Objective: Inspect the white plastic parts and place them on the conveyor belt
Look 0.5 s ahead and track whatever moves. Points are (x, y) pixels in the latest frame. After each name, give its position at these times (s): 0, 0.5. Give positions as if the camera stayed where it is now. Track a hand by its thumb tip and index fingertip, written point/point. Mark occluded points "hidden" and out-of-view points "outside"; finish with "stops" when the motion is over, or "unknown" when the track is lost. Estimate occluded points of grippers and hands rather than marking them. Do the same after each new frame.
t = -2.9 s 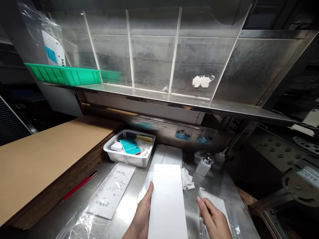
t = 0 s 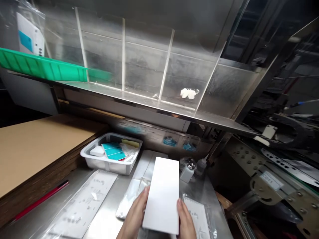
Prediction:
white plastic panel: (163, 194) (154, 203)
left hand: (149, 189)/(156, 184) (144, 189)/(154, 191)
right hand: (175, 208)/(173, 200) (156, 216)/(157, 208)

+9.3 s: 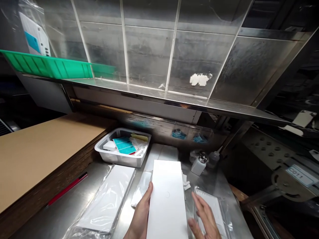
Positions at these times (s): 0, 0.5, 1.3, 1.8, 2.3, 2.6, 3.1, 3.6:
white plastic panel: (167, 199) (163, 202) (167, 205) (166, 202) (166, 202) (166, 206) (163, 197) (163, 196)
left hand: (156, 184)/(175, 189) (152, 183)/(170, 186) (155, 185)/(173, 189) (154, 187)/(173, 192) (154, 185)/(172, 190) (154, 185)/(171, 188) (152, 180)/(165, 182) (153, 180)/(166, 181)
right hand: (190, 214)/(192, 194) (194, 203)/(186, 196) (204, 199)/(202, 191) (198, 203)/(196, 195) (194, 205)/(196, 218) (195, 207)/(193, 197) (194, 209)/(191, 206) (179, 220)/(176, 226)

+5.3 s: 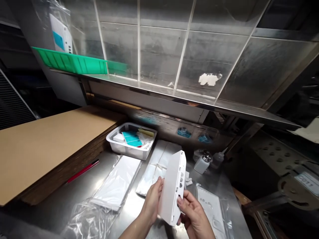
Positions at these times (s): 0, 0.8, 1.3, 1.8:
white plastic panel: (172, 187) (170, 183) (177, 182) (183, 180)
left hand: (161, 176)/(169, 178) (166, 204)/(163, 172) unknown

